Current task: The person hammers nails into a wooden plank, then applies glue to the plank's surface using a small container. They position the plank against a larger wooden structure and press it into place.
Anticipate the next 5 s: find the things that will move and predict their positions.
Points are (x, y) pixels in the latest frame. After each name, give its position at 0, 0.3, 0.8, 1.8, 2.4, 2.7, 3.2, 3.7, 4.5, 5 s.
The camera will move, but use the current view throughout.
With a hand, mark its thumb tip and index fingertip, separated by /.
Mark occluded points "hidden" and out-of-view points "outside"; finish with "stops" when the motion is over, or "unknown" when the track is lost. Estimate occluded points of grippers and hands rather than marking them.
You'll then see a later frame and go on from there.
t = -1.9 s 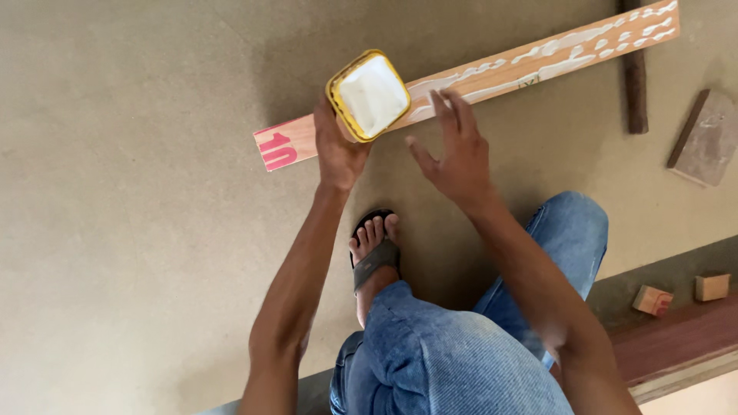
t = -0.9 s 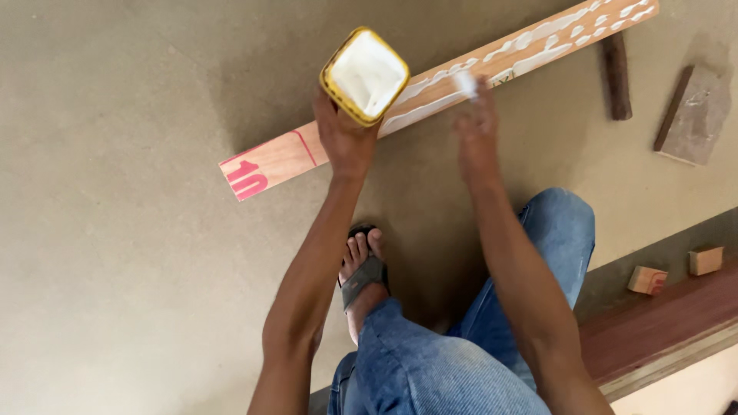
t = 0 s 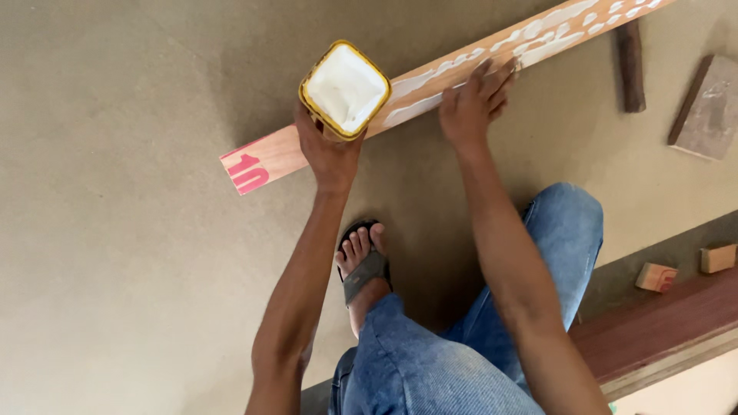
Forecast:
yellow glue container: (345, 91) (331, 102) (317, 109) (291, 126) (185, 88) (196, 87) (201, 84) (177, 98) stops
left hand: (367, 121)/(312, 89) (356, 126)/(299, 97) (348, 129)/(287, 103) (322, 142)/(253, 116) (222, 113)/(158, 91) (239, 119)/(178, 86) (240, 109)/(187, 74) (209, 137)/(153, 92) (206, 145)/(147, 101) (210, 141)/(147, 97)
right hand: (449, 93)/(490, 63) (418, 106)/(460, 74) (367, 132)/(409, 97) (335, 164)/(332, 113) (359, 146)/(348, 107) (381, 135)/(386, 108) (348, 130)/(375, 104) (332, 136)/(367, 109) (245, 169)/(284, 142) (213, 195)/(242, 158)

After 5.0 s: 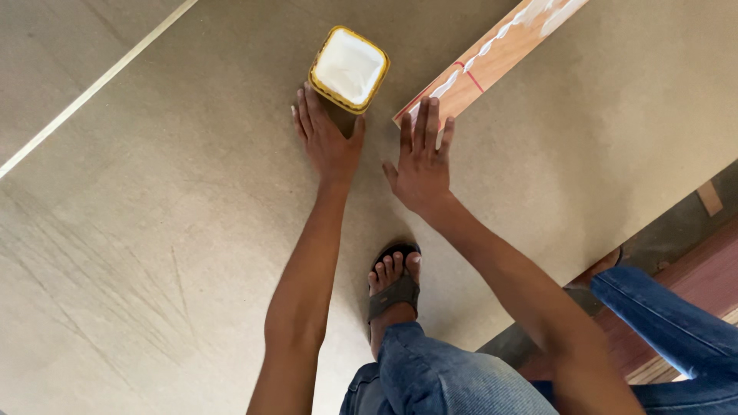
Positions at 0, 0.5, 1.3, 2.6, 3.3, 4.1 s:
yellow glue container: (348, 70) (373, 77) (395, 37) (358, 45) stops
left hand: (361, 116)/(308, 86) (381, 112)/(337, 71) (407, 78)/(360, 43) (360, 124)/(335, 92) (361, 122)/(336, 91) (364, 122)/(348, 95)
right hand: (381, 164)/(408, 115) (391, 150)/(408, 85) (435, 142)/(439, 87) (441, 137)/(470, 93) (407, 179)/(415, 138) (372, 96)/(388, 46)

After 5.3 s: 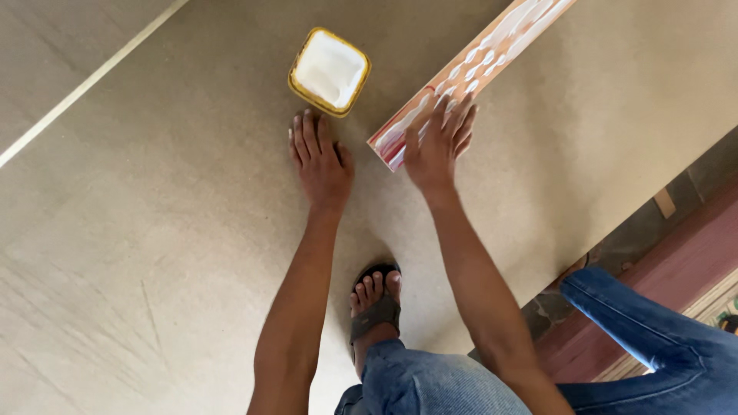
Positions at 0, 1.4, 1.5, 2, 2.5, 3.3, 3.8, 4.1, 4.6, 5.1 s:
wooden plank with nails and red markings: (479, 63) (482, 77) (488, 82) (531, 96) (557, 80) (372, 67) outside outside outside outside
left hand: (338, 144)/(319, 115) (366, 131)/(370, 141) (366, 130)/(380, 143) (441, 152)/(443, 162) (408, 222)/(394, 180) (260, 189)/(232, 110) outside outside outside outside
right hand: (410, 127)/(446, 96) (437, 148)/(473, 122) (444, 147)/(482, 124) (482, 157)/(505, 141) (477, 158)/(472, 74) (453, 101)/(437, 20) outside outside (59, 18)/outside (64, 20)/outside

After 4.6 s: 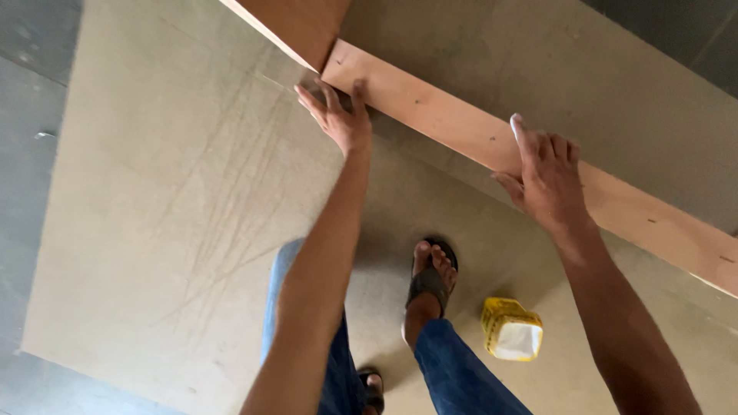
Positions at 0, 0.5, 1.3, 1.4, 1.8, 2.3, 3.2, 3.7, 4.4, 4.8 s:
yellow glue container: (512, 330) (512, 330) (512, 330) (512, 330) (512, 330) (512, 330) (512, 330) (512, 330) (519, 320) (566, 414)
wooden plank with nails and red markings: (542, 165) (533, 167) (488, 156) (491, 160) (492, 158) (492, 158) (501, 160) (506, 159) (509, 100) (509, 100)
left hand: (359, 84)/(318, 77) (354, 82)/(323, 80) (333, 77)/(288, 73) (331, 76)/(300, 67) (340, 75)/(312, 65) (334, 76)/(304, 66) (343, 81)/(296, 77) (345, 82)/(310, 69) (476, 205)/(469, 172) (598, 307)/(613, 298)
right hand: (493, 178)/(520, 119) (491, 173)/(517, 119) (479, 166)/(507, 118) (478, 168)/(506, 118) (480, 168)/(506, 119) (478, 167)/(503, 120) (485, 172)/(516, 118) (482, 168)/(517, 115) (495, 340)/(579, 341) outside

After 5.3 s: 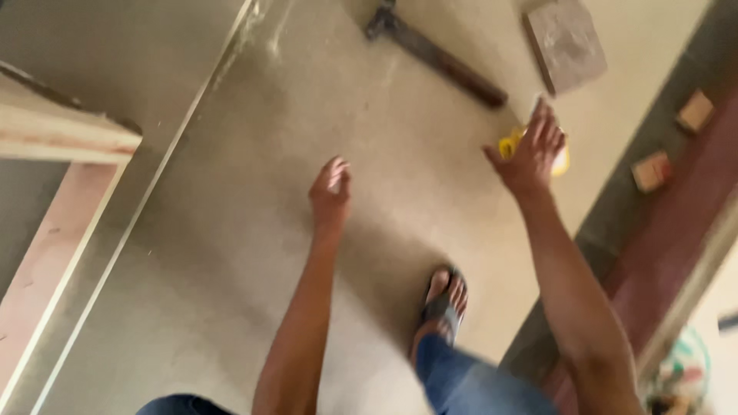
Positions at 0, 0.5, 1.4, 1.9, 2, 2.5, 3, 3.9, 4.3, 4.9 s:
yellow glue container: (533, 151) (556, 138) (556, 138) (556, 138) (556, 138) (556, 138) (546, 136) (521, 71) stops
plain wooden plank: hidden outside outside (344, 97) (339, 110) (300, 151) (314, 138) (314, 138) (314, 138) (323, 110)
hammer with wooden handle: (436, 55) (436, 55) (436, 55) (428, 50) (427, 56) (374, 85) (382, 94) stops
left hand: (348, 172)/(341, 160) (374, 98)/(339, 88) outside (263, 209)/(288, 204) (247, 231)/(273, 226) (202, 297)/(223, 300) (254, 194)/(245, 189) (394, 63)/(352, 35) outside (417, 29)/outside
right hand: (486, 152)/(543, 101) (454, 1)/outside outside (455, 96)/(486, 55) (459, 109)/(482, 70) (410, 120)/(423, 78) (524, 151)/(601, 114) (442, 31)/(468, 2) (450, 24)/(475, 2) (460, 23)/(486, 0)

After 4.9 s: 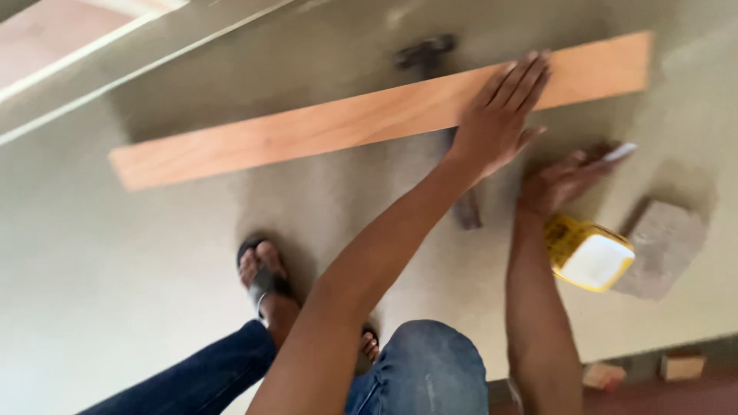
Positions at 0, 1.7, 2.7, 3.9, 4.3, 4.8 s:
yellow glue container: (588, 255) (585, 236) (513, 140) (409, 60) (391, 54) (356, 49)
plain wooden plank: (386, 115) (346, 129) stops
right hand: (585, 152)/(630, 152) (543, 243)/(654, 236) (454, 191)/(524, 136) (587, 79)/(631, 35) (545, 79)/(592, 47) (474, 89)/(532, 62)

